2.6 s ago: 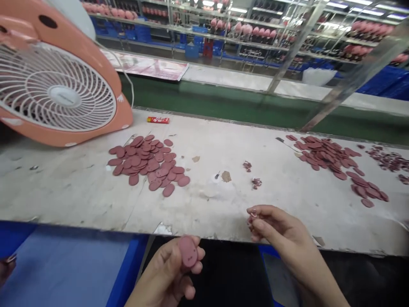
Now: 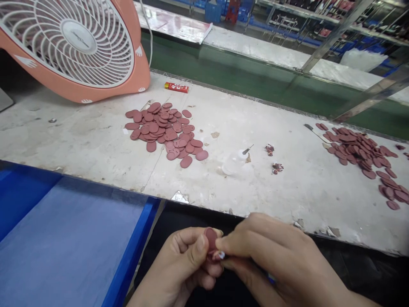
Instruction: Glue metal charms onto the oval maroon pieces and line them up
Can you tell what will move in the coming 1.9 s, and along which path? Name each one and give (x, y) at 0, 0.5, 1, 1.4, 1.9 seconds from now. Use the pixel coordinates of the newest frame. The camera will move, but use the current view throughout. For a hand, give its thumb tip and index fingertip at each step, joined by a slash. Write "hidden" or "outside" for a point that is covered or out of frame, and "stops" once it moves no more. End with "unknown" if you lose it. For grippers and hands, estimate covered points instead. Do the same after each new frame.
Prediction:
oval maroon piece: (211, 241) (206, 236) (202, 230) (209, 232) (201, 229)
small metal figure charm: (219, 255) (217, 247) (216, 241) (215, 236) (210, 228)

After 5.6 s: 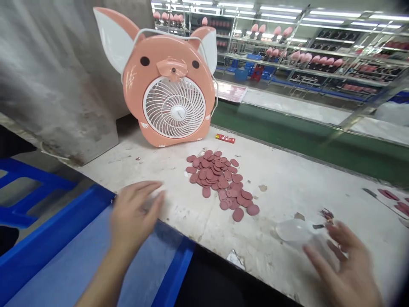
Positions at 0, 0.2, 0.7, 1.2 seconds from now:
clear glue bottle with needle tip: (295, 231) (295, 229) outside outside
left hand: (157, 196)/(156, 187) (196, 183)/(197, 179) outside outside

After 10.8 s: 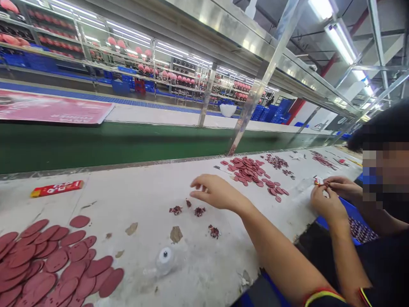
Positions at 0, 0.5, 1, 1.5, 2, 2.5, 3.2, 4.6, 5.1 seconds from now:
small metal figure charm: (213, 231) (225, 232) outside outside outside outside outside hidden hidden
right hand: (192, 201)/(192, 193) (218, 236)/(218, 233) outside outside unknown

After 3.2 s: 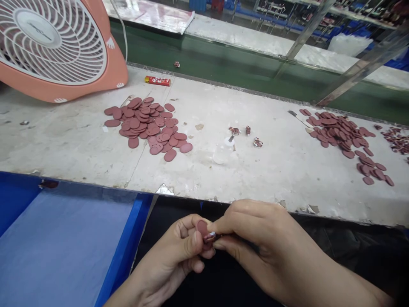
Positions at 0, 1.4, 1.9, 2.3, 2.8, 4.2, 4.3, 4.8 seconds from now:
oval maroon piece: (204, 234) (206, 240) (206, 239) (202, 234) (197, 231) (89, 217) (103, 208) hidden
small metal figure charm: (212, 236) (218, 262) (214, 244) (207, 232) (203, 232) (82, 223) (96, 214) hidden
left hand: (204, 236)/(205, 239) (215, 268)/(211, 236) (200, 243)/(212, 233) (191, 230)/(207, 234) (188, 227)/(206, 230) (85, 220)/(85, 223) (98, 212)/(97, 213) (137, 202)/(135, 200)
right hand: (222, 238)/(216, 248) (226, 251)/(213, 258) (229, 255)/(217, 230) (226, 240)/(214, 226) (207, 241)/(196, 238) (191, 191)/(182, 184) (191, 191)/(181, 183) (194, 196)/(182, 184)

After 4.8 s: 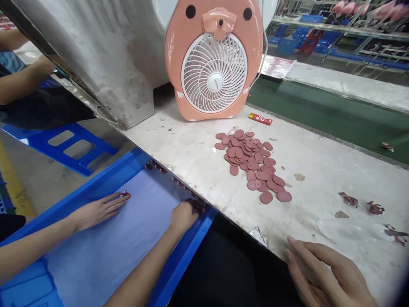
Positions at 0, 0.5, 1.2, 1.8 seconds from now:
left hand: (200, 211)/(198, 208) (200, 213)/(197, 210) (201, 211)/(198, 210) (244, 201)/(246, 195)
right hand: (298, 261)/(296, 242) (295, 255)/(292, 246) (293, 251)/(290, 240) (361, 262)/outside

